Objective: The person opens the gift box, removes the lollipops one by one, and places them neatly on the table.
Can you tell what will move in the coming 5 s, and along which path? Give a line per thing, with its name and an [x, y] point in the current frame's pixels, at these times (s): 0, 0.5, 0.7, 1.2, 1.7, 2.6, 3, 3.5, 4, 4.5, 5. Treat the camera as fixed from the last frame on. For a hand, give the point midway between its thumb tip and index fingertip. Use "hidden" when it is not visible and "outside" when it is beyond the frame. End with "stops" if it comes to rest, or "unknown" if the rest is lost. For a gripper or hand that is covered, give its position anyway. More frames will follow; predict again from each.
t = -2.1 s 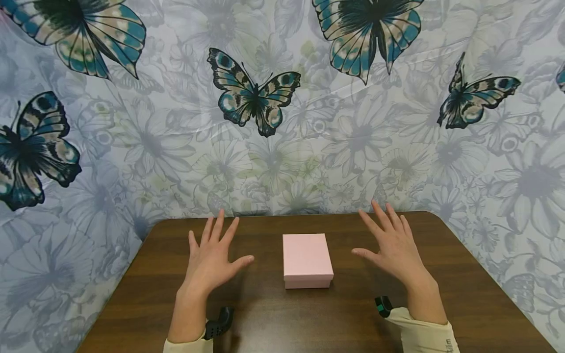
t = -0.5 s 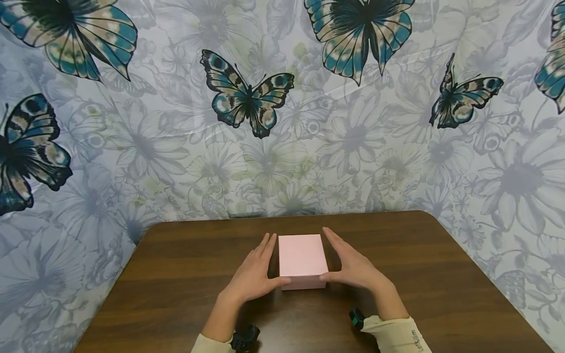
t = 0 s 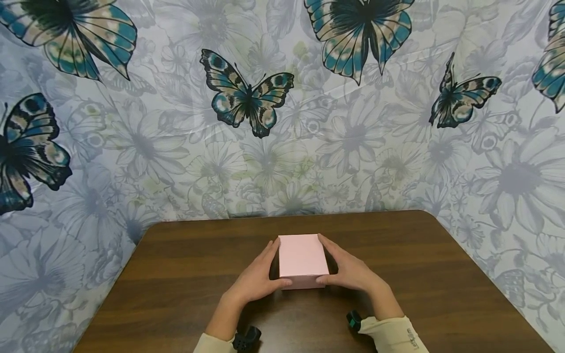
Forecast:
pink gift box lid: [303, 257] [302, 258] [303, 258] [302, 257] [303, 256] [301, 250] [301, 245] [301, 241] [300, 243] [298, 235] [294, 239]
right hand: [318, 257] [317, 260] [317, 260] [316, 259] [316, 259] [315, 254] [317, 249] [321, 240] [323, 236] [320, 235] [317, 235]

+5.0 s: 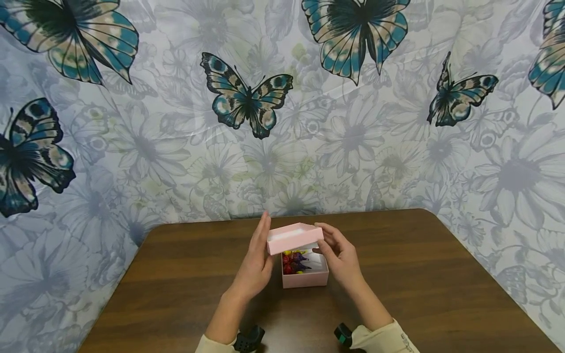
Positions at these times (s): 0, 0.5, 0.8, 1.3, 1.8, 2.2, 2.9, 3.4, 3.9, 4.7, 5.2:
pink gift box lid: [295, 238] [289, 241] [287, 242] [279, 238] [261, 238] [240, 250] [230, 263] [232, 269] stops
left hand: [274, 236] [271, 240] [268, 241] [262, 236] [244, 242] [225, 254] [215, 267] [217, 272] stops
right hand: [317, 234] [311, 238] [309, 239] [302, 241] [283, 244] [259, 252] [245, 267] [246, 271] [248, 276] stops

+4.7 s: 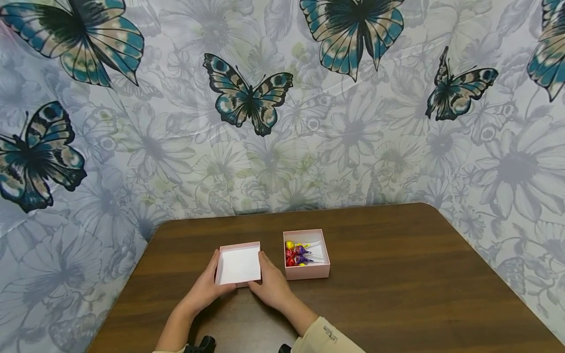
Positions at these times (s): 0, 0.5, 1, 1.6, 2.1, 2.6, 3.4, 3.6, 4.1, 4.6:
left hand: [225, 268] [224, 265] [223, 258] [232, 229] [250, 222] [269, 220] [279, 230] [282, 234] [286, 239] [286, 240]
right hand: [253, 270] [252, 269] [253, 265] [283, 229] [316, 215] [325, 210] [311, 222] [308, 226] [303, 236] [299, 242]

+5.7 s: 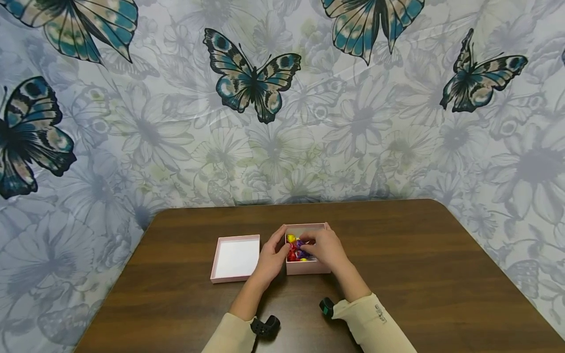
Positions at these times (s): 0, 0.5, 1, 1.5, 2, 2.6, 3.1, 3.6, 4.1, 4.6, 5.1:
purple lollipop: [301, 244] [299, 244] [300, 239] [304, 234] [314, 225] [348, 212] [368, 209] [374, 216] [372, 227] stops
right hand: [300, 245] [295, 247] [296, 241] [301, 235] [312, 226] [346, 211] [367, 209] [375, 217] [372, 228] stops

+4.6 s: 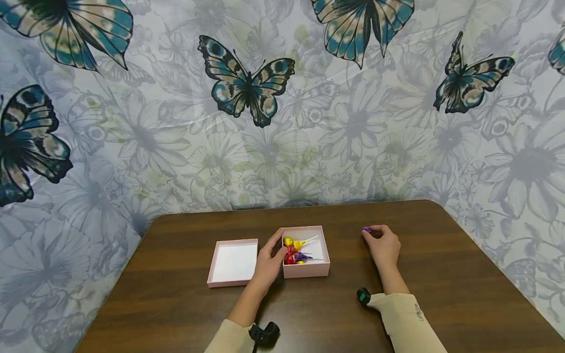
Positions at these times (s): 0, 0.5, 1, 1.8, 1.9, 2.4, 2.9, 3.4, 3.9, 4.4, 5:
right hand: [369, 231] [369, 232] [369, 232] [364, 229] [363, 227] [352, 218] [322, 223] [299, 248] [296, 261] [299, 266] [298, 268]

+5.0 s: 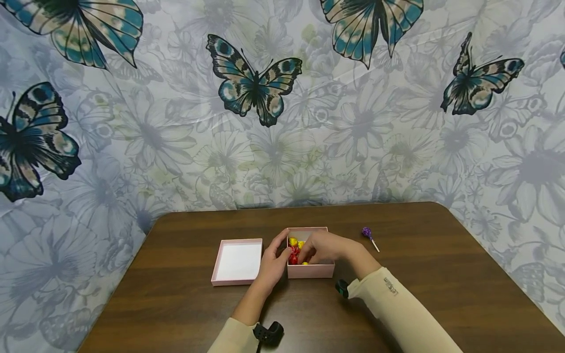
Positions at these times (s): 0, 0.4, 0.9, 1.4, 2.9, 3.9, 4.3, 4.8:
yellow lollipop: [305, 263] [305, 262] [305, 262] [304, 257] [355, 218] [382, 228] [382, 231] [379, 232]
right hand: [303, 268] [303, 268] [303, 267] [301, 259] [355, 214] [383, 223] [383, 226] [379, 227]

